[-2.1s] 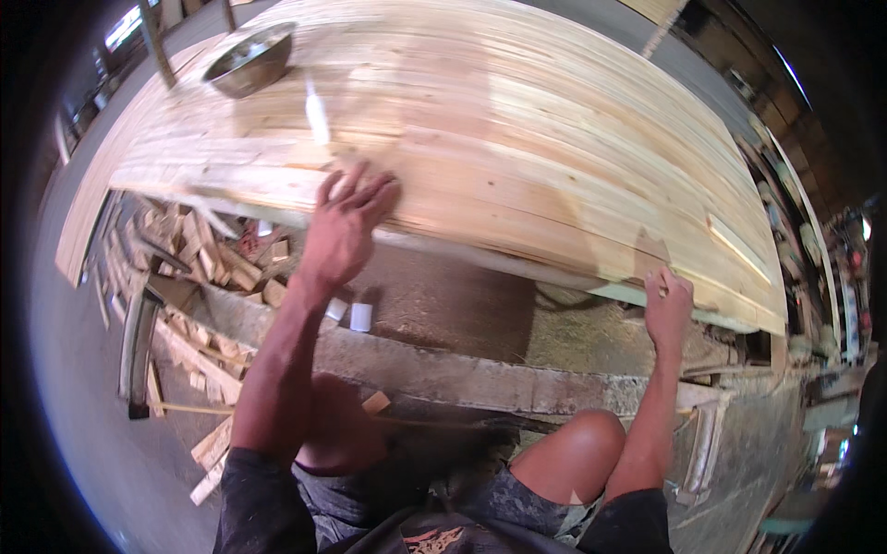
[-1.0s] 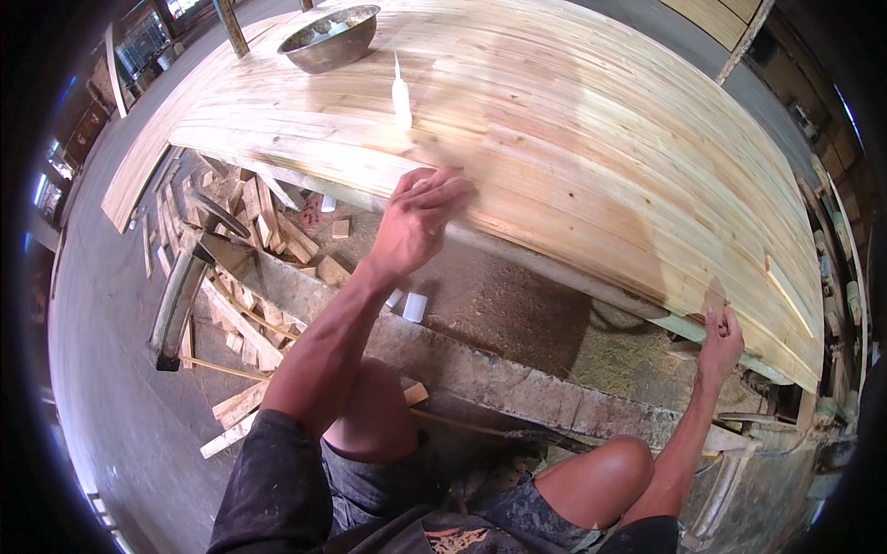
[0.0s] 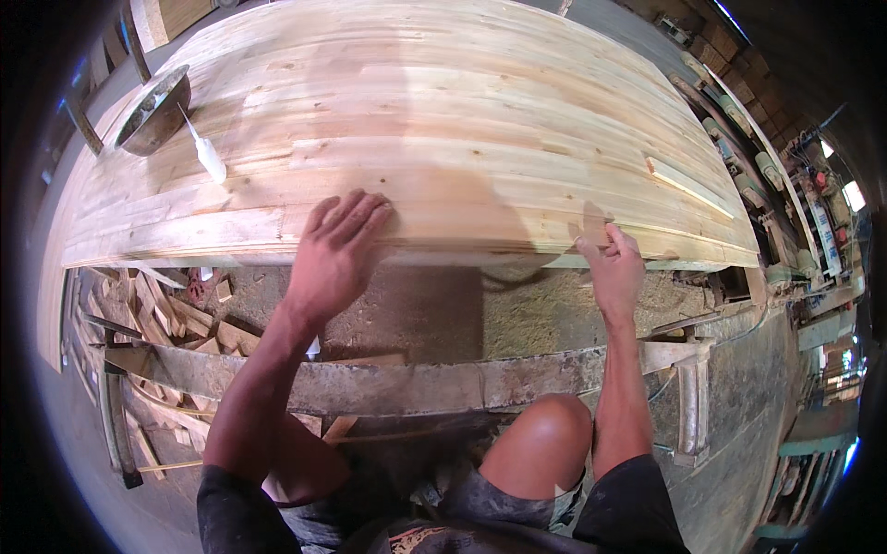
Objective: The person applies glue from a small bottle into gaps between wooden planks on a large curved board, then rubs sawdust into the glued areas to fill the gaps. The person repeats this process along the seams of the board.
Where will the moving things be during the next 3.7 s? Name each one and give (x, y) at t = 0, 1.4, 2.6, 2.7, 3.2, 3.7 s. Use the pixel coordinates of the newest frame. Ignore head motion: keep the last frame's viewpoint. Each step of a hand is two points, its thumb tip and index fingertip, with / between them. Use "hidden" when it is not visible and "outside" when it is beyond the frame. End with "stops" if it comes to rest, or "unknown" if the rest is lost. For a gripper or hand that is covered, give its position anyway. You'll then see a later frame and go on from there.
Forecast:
metal bowl of sawdust with spare glue bottles: (154, 111) (131, 132) (449, 85) stops
left hand: (382, 245)/(387, 204) (444, 242)/(446, 199) (417, 238)/(417, 200) (416, 238)/(416, 201) (413, 239)/(415, 201) (418, 239)/(391, 173)
right hand: (579, 242)/(609, 230) (130, 164)/(132, 148) (467, 95)/(468, 95) (471, 105)/(467, 107) (508, 96)/(502, 96) (458, 232)/(479, 182)

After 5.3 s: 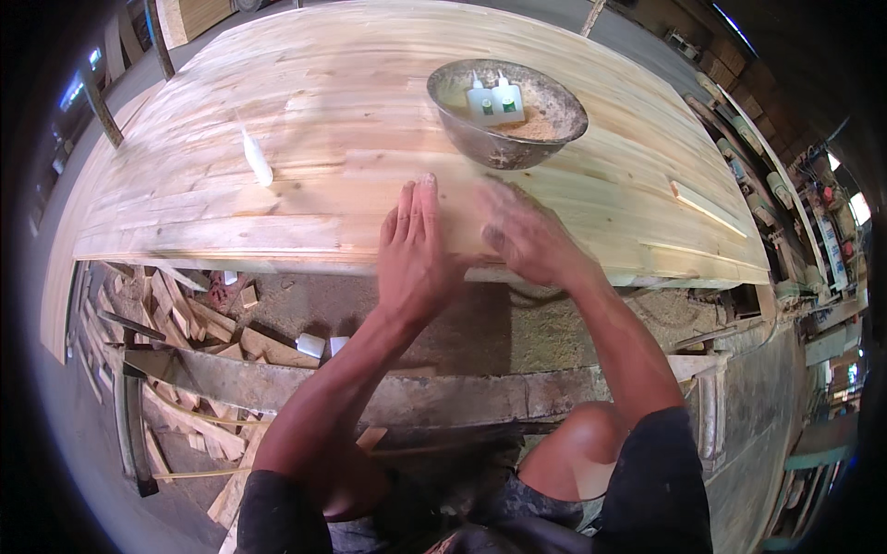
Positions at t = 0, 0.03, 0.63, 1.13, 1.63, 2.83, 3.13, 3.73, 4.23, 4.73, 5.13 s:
small white glue bottle with long nozzle: (258, 159) (258, 159) (258, 159) (258, 159) (258, 159) (585, 219) (590, 220) (626, 229) (649, 236) (666, 242) (681, 246)
left hand: (453, 245)/(422, 178) (457, 246)/(422, 178) (463, 253)/(431, 177) (460, 252)/(431, 177) (469, 252)/(450, 196) (466, 257)/(465, 213) (469, 257)/(465, 215) (464, 255)/(463, 217) (462, 255)/(463, 216) stops
right hand: (457, 261)/(454, 222) (457, 258)/(456, 219) (531, 212)/(541, 168) (526, 212)/(537, 176) (362, 184)/(376, 139) (591, 236)/(589, 210) (595, 235)/(591, 208) (629, 241)/(625, 218) (652, 248)/(649, 228) (669, 253)/(667, 236) (683, 256)/(681, 242)

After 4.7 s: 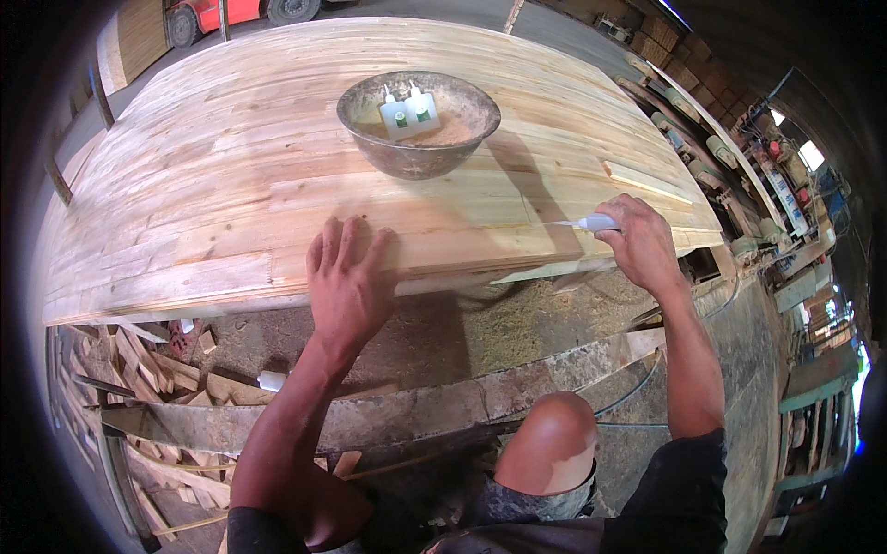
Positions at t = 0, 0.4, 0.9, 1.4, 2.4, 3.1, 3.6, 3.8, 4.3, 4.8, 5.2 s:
small white glue bottle with long nozzle: (599, 223) (616, 224) (629, 224) (569, 222) (476, 214) (549, 198) stops
left hand: (391, 271)/(387, 233) (385, 271)/(385, 233) (391, 271)/(385, 233) (390, 272)/(386, 232) (397, 270)/(388, 230) (395, 263)/(377, 224) (285, 282)/(288, 305) (283, 267)/(297, 279) (244, 272)/(289, 276) (226, 278)/(286, 276) (237, 273)/(285, 279)
right hand: (604, 233)/(599, 217) (620, 234)/(616, 220) (631, 234)/(626, 221) (576, 231)/(568, 215) (489, 223)/(480, 209) (572, 165)/(589, 148) (439, 144)/(437, 149) (415, 116)/(413, 113) (307, 284)/(318, 243) (284, 293)/(286, 240) (356, 286)/(377, 224)

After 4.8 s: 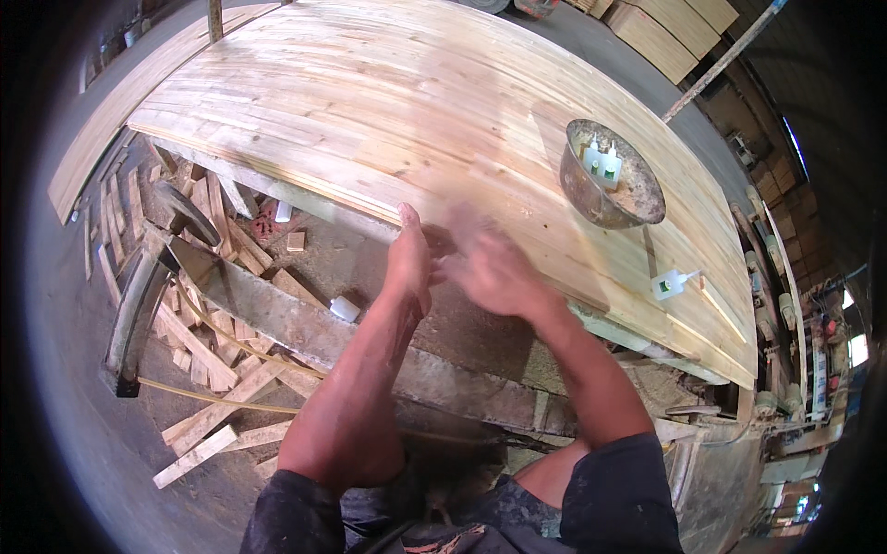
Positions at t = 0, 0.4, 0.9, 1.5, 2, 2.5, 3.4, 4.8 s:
metal bowl of sawdust with spare glue bottles: (611, 173) (611, 173) (611, 173) (611, 173) (611, 173) (611, 173) (611, 173) (629, 192)
small white glue bottle with long nozzle: (669, 285) (669, 285) (669, 285) (660, 271) (587, 246) (546, 227) (606, 260) (725, 543)
left hand: (402, 202)/(448, 232) (417, 205)/(443, 234) (392, 203)/(417, 225) (406, 203)/(409, 223) (413, 206)/(411, 225) (409, 203)/(408, 222) (405, 202)/(414, 219) (574, 218)/(564, 224)
right hand: (455, 247)/(471, 205) (512, 274)/(547, 236) (459, 320)/(470, 279) (660, 264)/(676, 267) (590, 258)/(597, 238) (549, 237)/(551, 217) (605, 271)/(607, 252) (708, 548)/(707, 548)

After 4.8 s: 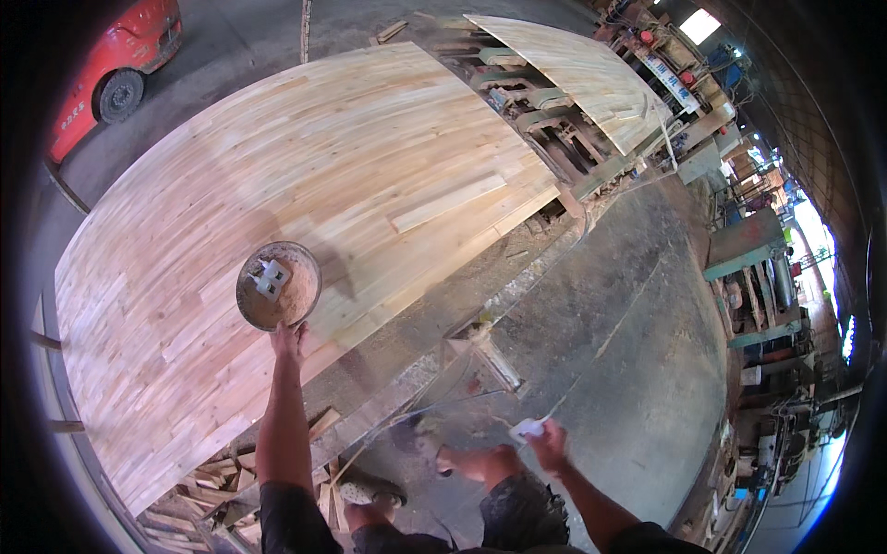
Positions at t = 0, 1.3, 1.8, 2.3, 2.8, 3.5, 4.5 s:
metal bowl of sawdust with spare glue bottles: (279, 285) (314, 206) stops
small white glue bottle with long nozzle: (528, 431) (509, 164) stops
short pale wooden strip: (448, 202) (446, 207) (472, 258) (437, 278) stops
left hand: (279, 318)/(281, 316) (431, 226)/(422, 208) (458, 281)/(451, 263) (418, 305)/(397, 305) (395, 311)/(393, 325) (389, 316)/(388, 328) (411, 310)/(397, 282)
right hand: (523, 433)/(529, 428) (513, 240)/(509, 223) (514, 221)/(512, 225) (493, 243)/(500, 235) (492, 241)/(498, 234) (492, 244)/(496, 242) (493, 239)/(494, 234)

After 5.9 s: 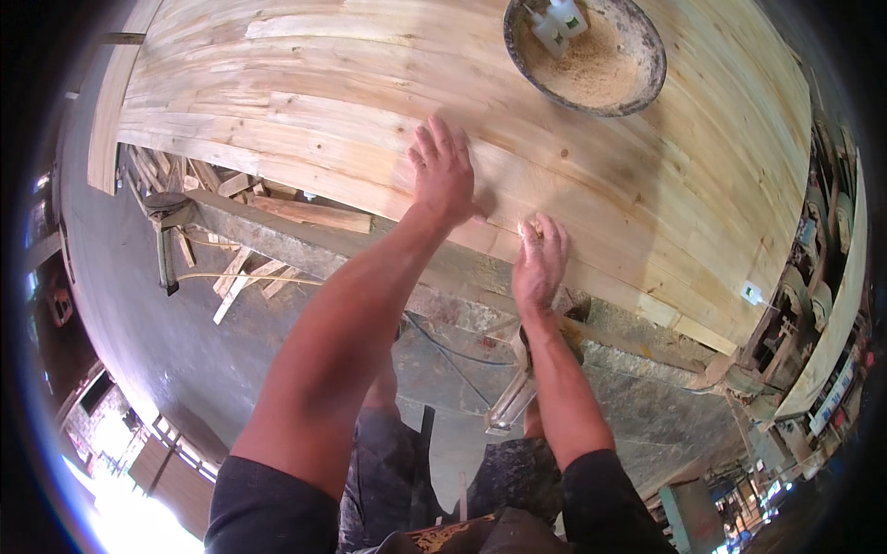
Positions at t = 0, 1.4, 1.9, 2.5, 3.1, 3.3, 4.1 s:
left hand: (478, 214)/(454, 129) (446, 193)/(443, 122) (438, 193)/(437, 122) (450, 185)/(441, 125) (500, 200)/(516, 130) (512, 210)/(558, 148) (515, 213)/(554, 148)
right hand: (517, 242)/(525, 221) (544, 288)/(577, 258) (621, 283)/(656, 281) (502, 183)/(532, 148) (590, 167)/(632, 151) (606, 199)/(647, 184) (642, 288)/(661, 279)

